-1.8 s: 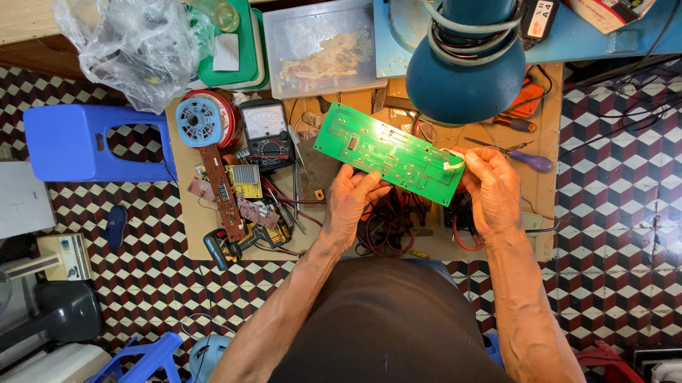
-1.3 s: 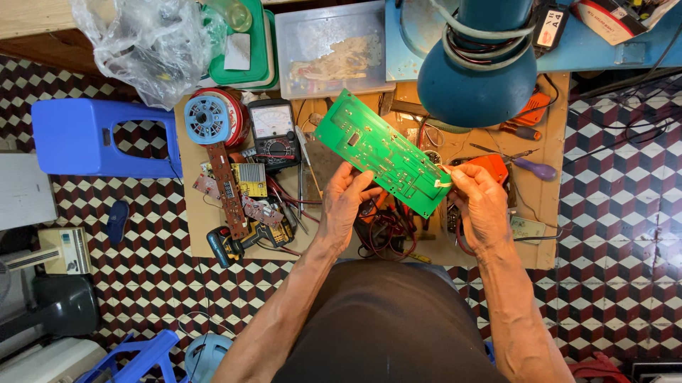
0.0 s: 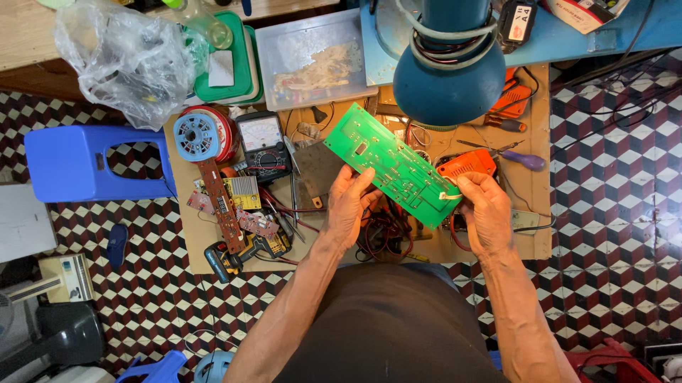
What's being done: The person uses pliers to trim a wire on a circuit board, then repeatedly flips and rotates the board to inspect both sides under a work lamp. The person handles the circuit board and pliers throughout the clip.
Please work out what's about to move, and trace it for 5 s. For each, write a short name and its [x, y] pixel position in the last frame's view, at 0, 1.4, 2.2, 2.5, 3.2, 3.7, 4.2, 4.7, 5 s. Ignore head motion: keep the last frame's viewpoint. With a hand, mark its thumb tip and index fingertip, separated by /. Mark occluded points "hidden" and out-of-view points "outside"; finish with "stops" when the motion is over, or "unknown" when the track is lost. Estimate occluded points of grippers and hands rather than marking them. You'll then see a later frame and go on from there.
left hand: [369, 171]/[371, 159] [361, 184]/[359, 178] [369, 160]/[375, 147] [372, 164]/[374, 153] [371, 164]/[375, 157] [370, 166]/[374, 159] [367, 162]/[372, 160] [365, 161]/[372, 160] [368, 166]/[373, 158]
right hand: [464, 178]/[460, 175] [451, 106]/[452, 111] [506, 142]/[503, 141] [433, 170]/[430, 169] [433, 169]/[431, 166] [431, 171]/[429, 168] [424, 177]/[420, 174] [427, 173]/[425, 170] [430, 172]/[427, 169]

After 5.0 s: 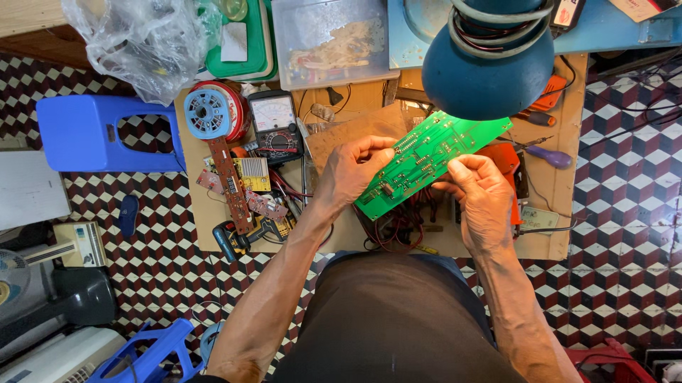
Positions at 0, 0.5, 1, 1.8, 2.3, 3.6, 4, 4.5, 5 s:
green and tan circuit board with digital display: [426, 157] [434, 156] [434, 155] [468, 158] [477, 164] [468, 169] stops
left hand: [389, 153]/[395, 144] [402, 158]/[405, 145] [403, 157]/[404, 146] [425, 182]/[423, 168] [426, 189]/[424, 178] [432, 205]/[435, 197] stops
right hand: [456, 163]/[452, 160] [457, 164]/[452, 162] [458, 164]/[453, 161] [467, 168]/[469, 151] [474, 171]/[478, 154] [490, 171]/[465, 145] stops

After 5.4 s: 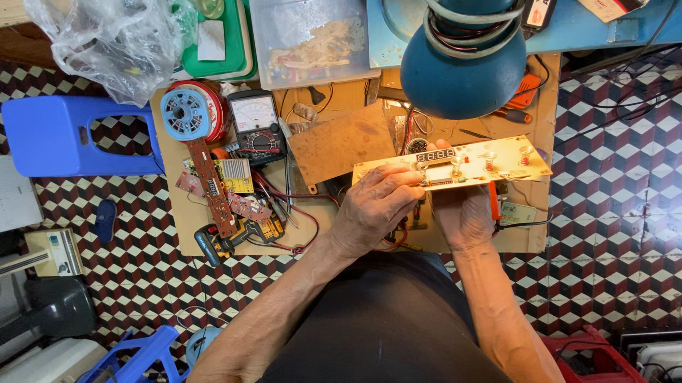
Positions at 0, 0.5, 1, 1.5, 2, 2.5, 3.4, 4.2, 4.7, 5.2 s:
green and tan circuit board with digital display: [450, 166] [425, 158] [417, 163] [413, 164] [408, 164] [407, 166] [415, 162] [419, 157] stops
left hand: [418, 203]/[417, 194] [392, 162]/[395, 148] [385, 155]/[391, 148] [382, 152]/[389, 149] [380, 153]/[384, 150] [383, 157]/[383, 152] [385, 160]/[385, 151] [404, 203]/[417, 188] [412, 202]/[421, 188] [348, 160]/[332, 137]
right hand: [474, 169]/[450, 143] [456, 168]/[452, 165] [456, 164]/[452, 163] [456, 163]/[451, 161] [453, 163]/[448, 161] [450, 164]/[446, 162] [451, 167]/[447, 165] [431, 143]/[405, 131] [436, 142]/[406, 131] [442, 140]/[416, 128]

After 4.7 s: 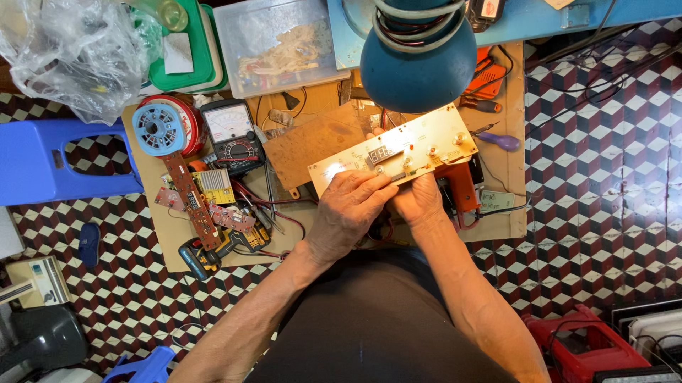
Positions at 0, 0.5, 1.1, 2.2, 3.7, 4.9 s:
green and tan circuit board with digital display: [394, 155] [396, 154] [392, 150] [394, 150] [383, 166] [361, 170]
left hand: [389, 201]/[397, 187] [323, 165]/[306, 143] [318, 160]/[331, 152] [321, 159]/[335, 150] [334, 187]/[340, 162] [353, 229]/[367, 210]
right hand: [410, 140]/[381, 131] [415, 137]/[390, 128] [412, 139]/[398, 131] [413, 144]/[403, 137] [398, 149]/[388, 141] [367, 152]/[357, 156]

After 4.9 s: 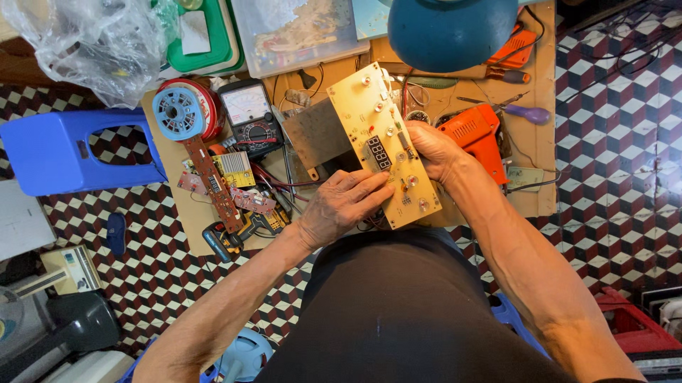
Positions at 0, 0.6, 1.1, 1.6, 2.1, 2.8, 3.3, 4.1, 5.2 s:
green and tan circuit board with digital display: [384, 146] [387, 151] [385, 149] [390, 151] [331, 121] [351, 135] [367, 138] [370, 139] [383, 124]
left hand: [377, 205]/[392, 185] [384, 207]/[400, 187] [384, 197]/[403, 183] [386, 193]/[404, 169] [315, 146]/[322, 137] [325, 139]/[333, 136] [342, 141]/[345, 141] [343, 138]/[351, 135] [342, 118]/[352, 114]
right hand: [388, 129]/[378, 133] [388, 129]/[378, 134] [387, 127]/[377, 132] [388, 118]/[376, 125] [386, 133]/[380, 141] [417, 144]/[407, 148] [433, 143]/[422, 146] [439, 146]/[427, 148] [479, 125]/[475, 121]

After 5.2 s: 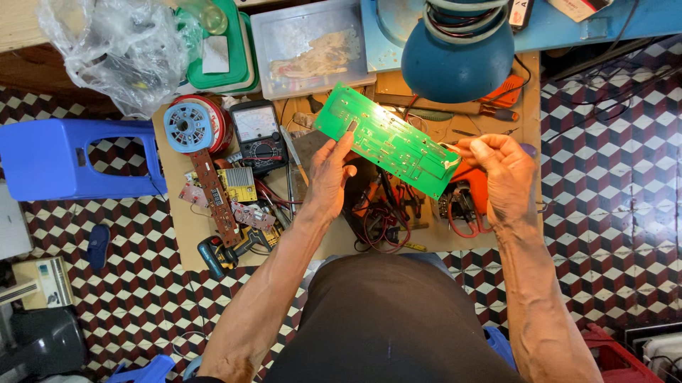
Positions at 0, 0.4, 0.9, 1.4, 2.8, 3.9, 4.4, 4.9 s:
green and tan circuit board with digital display: [387, 141] [404, 144] [417, 131] [423, 141] [404, 152] [346, 138] stops
left hand: [350, 133]/[358, 131] [369, 120]/[378, 118] [419, 159]/[405, 124] [424, 168]/[415, 133] [394, 178]/[390, 153] [291, 196]/[281, 184] [292, 147]/[290, 140] [319, 123]/[317, 115]
right hand: [476, 144]/[472, 141] [442, 146]/[438, 144] [452, 135]/[448, 132] [455, 144]/[449, 142] [435, 157]/[430, 157] [431, 117]/[429, 116] [422, 123]/[423, 121] [428, 133]/[430, 133]

